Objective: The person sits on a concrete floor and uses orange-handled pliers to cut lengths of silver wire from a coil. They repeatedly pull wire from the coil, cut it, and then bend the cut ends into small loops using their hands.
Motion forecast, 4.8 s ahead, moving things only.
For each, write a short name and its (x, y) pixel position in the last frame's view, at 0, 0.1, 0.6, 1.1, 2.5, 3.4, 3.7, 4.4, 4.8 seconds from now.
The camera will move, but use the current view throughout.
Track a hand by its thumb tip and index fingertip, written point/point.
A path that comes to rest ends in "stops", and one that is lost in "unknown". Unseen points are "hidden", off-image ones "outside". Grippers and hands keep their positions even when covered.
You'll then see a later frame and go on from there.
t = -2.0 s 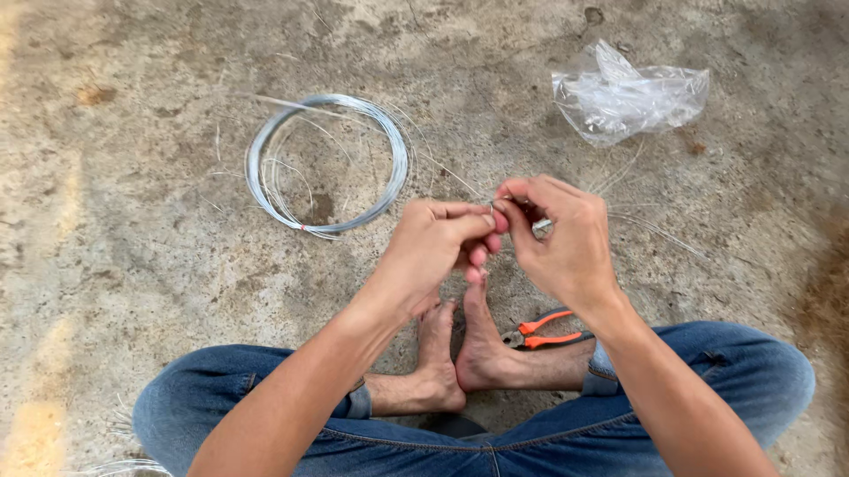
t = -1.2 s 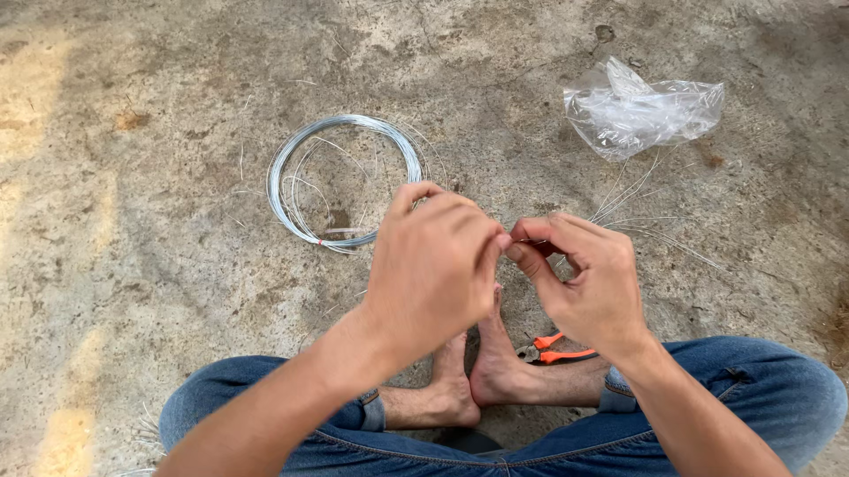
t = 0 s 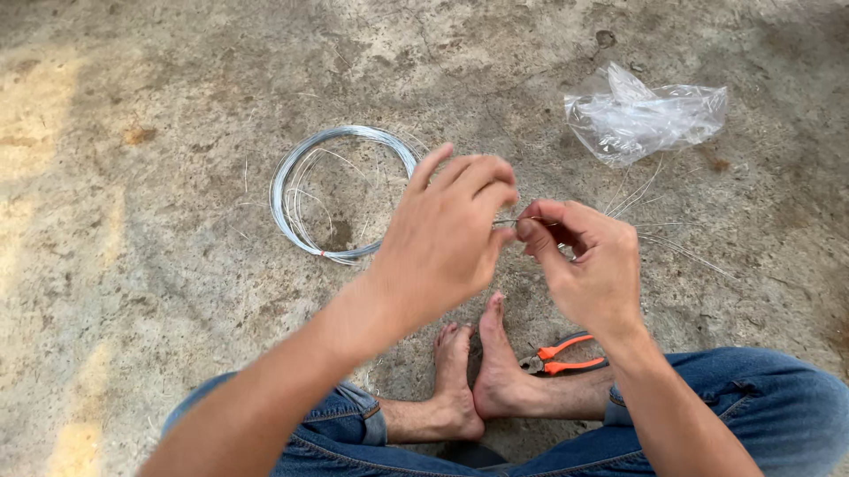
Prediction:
length of silver wire: (507, 221) (518, 218) (524, 226) (532, 240) (525, 248) (537, 248) (539, 254) (527, 239) (523, 243)
left hand: (495, 231)/(507, 218) (499, 242)/(512, 207) (496, 249)/(508, 223) (518, 252)/(516, 237) (500, 260)/(506, 242) (512, 268)/(526, 243) (532, 264)/(527, 250) (523, 256)/(522, 234) (499, 272)/(514, 235)
right hand: (523, 226)/(522, 214) (528, 223)/(526, 213) (527, 233)/(523, 221) (533, 243)/(536, 230) (527, 253)/(530, 240) (540, 256)/(541, 242) (540, 256)/(544, 243) (534, 244)/(537, 234) (529, 247)/(530, 233)

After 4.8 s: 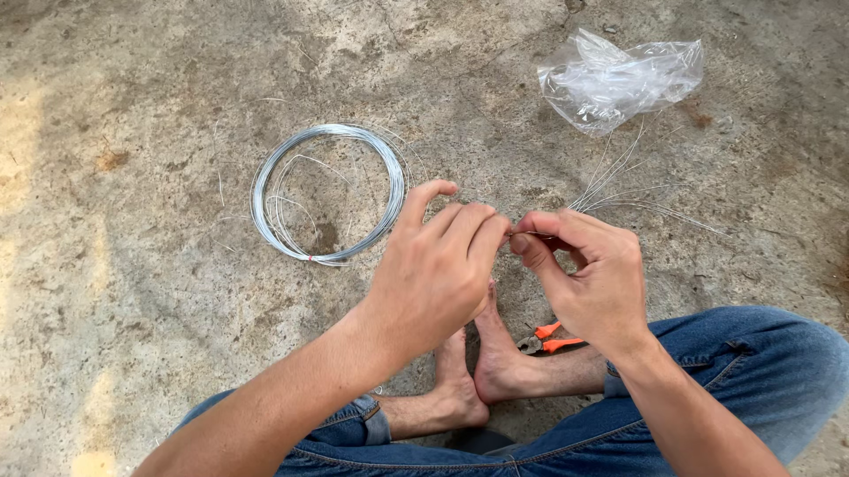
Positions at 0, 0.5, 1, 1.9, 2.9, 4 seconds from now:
length of silver wire: (511, 233) (507, 237) (512, 231) (455, 194) (311, 253) (311, 296)
left hand: (488, 265)/(499, 226) (498, 263)/(500, 230) (493, 255)/(497, 228) (412, 341)/(389, 303) (330, 297)/(341, 282) (239, 221)/(247, 214)
right hand: (517, 237)/(518, 223) (527, 242)/(522, 225) (522, 237)/(521, 218) (455, 236)/(452, 239) (367, 320)/(360, 311) (398, 392)/(394, 387)

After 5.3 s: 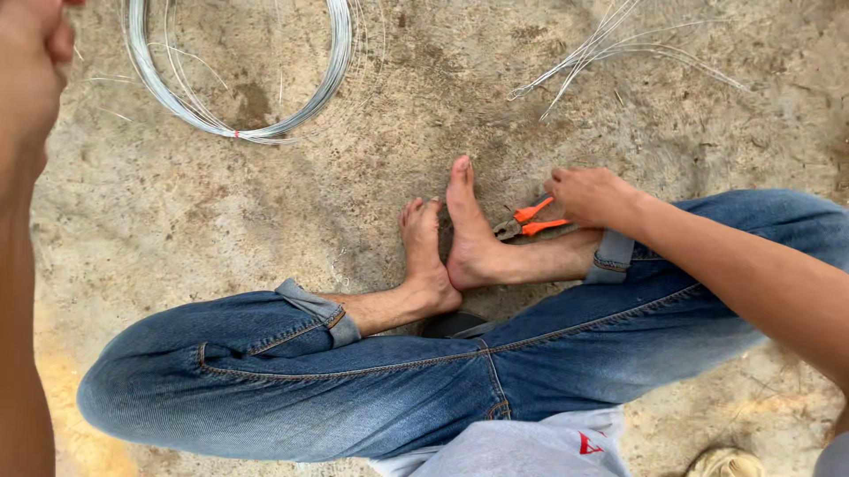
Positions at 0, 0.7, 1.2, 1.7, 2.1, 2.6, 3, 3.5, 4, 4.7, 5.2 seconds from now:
length of silver wire: hidden (50, 246) (85, 263) (106, 272) (105, 282) (87, 280) (122, 255) (178, 269) (162, 271) (73, 200) outside
orange-handled pliers: (528, 221) (526, 165) (243, 296) (235, 306) (239, 311) (227, 310) (239, 315) (253, 320) (244, 317) (399, 197) (509, 181)
left hand: outside/(69, 32) (55, 314)/(53, 292) (112, 362)/(100, 344) (125, 360)/(123, 342) (123, 367)/(123, 350) (117, 369)/(116, 350) (146, 357)/(148, 341) (188, 353)/(193, 340) (175, 361)/(180, 348) outside outside
right hand: (562, 200)/(555, 188) (513, 195)/(499, 177) (281, 315)/(276, 299) (270, 324)/(269, 311) (272, 328)/(267, 312) (259, 331)/(252, 284) (261, 337)/(257, 314) (283, 326)/(267, 314) (295, 316)/(264, 290) (416, 217)/(417, 182) (518, 206)/(522, 172)

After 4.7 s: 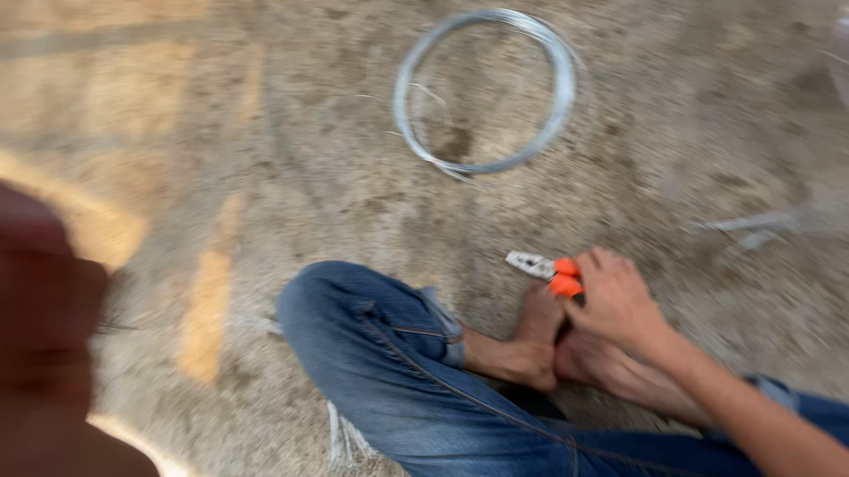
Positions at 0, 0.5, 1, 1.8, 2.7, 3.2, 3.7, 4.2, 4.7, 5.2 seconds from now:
length of silver wire: (380, 187) (373, 126) (460, 164) (492, 189) (562, 243) (708, 216) (740, 229) (761, 210) (680, 151) (718, 128)
orange-handled pliers: (561, 276) (657, 304) (664, 321) (664, 321) (664, 321) (664, 321) (664, 321) (664, 321) (666, 320) (688, 303)
left hand: (153, 265)/(180, 242) outside (393, 19)/(409, 5) (443, 36)/(465, 26) unknown
right hand: (566, 300)/(578, 269) (658, 332)/(673, 301) (546, 279)/(534, 253) (540, 350)/(526, 336) (549, 346)/(532, 343) (656, 275)/(638, 260) (633, 274)/(627, 261) (635, 260)/(628, 253) (692, 357)/(707, 312) (706, 333)/(713, 315)

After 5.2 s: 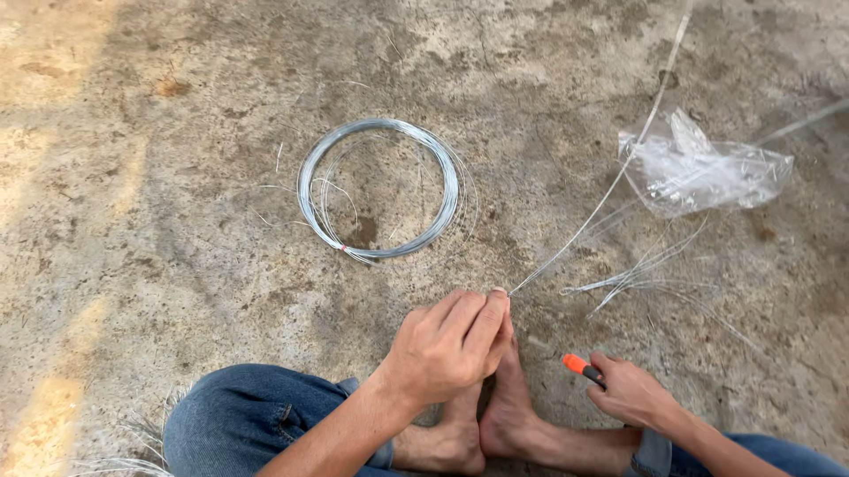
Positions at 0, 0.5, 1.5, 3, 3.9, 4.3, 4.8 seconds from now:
length of silver wire: (584, 228) (620, 238) (608, 262) (620, 269) (601, 267) (605, 268) (610, 268)
orange-handled pliers: (573, 363) (595, 369) (593, 379) (614, 386) (588, 384) (589, 386) (595, 380)
left hand: (501, 313)/(499, 294) (494, 319)/(506, 287) (526, 326)/(526, 315) (540, 325)/(542, 326) (534, 333)/(545, 349) (533, 333)/(544, 350) (538, 341)/(533, 333)
right hand: (589, 389)/(592, 372) (619, 439)/(585, 408) (617, 445)/(610, 425) (621, 439)/(604, 387) (586, 428)/(575, 393) (584, 424)/(570, 393) (589, 424)/(582, 402)

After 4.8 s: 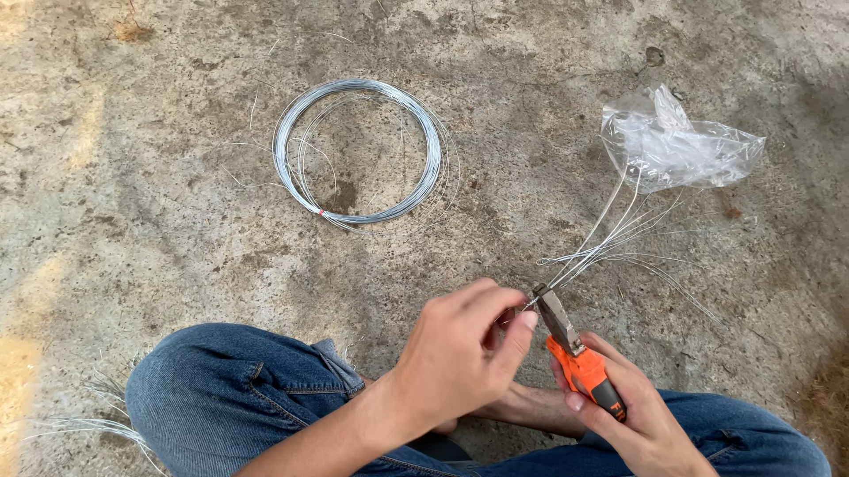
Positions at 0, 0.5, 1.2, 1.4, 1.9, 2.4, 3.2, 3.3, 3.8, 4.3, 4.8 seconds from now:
length of silver wire: (597, 241) (566, 250) (582, 269) (588, 270) (617, 262) (616, 263) (615, 257) (610, 257) (618, 269) (610, 259) (583, 205)
orange-handled pliers: (576, 358) (566, 356) (563, 356) (564, 359) (563, 361) (566, 362) (569, 363) (567, 369) (570, 373) (569, 375) (574, 313)
left hand: (523, 313)/(519, 306) (517, 311)/(510, 300) (512, 300)/(507, 304) (512, 298)/(516, 308) (522, 301)/(533, 324) (526, 303)/(539, 322) (520, 310)/(534, 331) (518, 310)/(532, 334) (520, 315)/(533, 340) (520, 315)/(531, 338) (511, 288)/(529, 296)
right hand: (569, 400)/(562, 380) (568, 403)/(554, 348) (568, 404)/(558, 383) (568, 403)/(558, 381) (559, 406)/(538, 351) (563, 408)/(543, 367) (567, 408)/(549, 374) (564, 409)/(547, 371) (563, 419)/(542, 371) (563, 418)/(544, 375) (575, 352)/(566, 332)

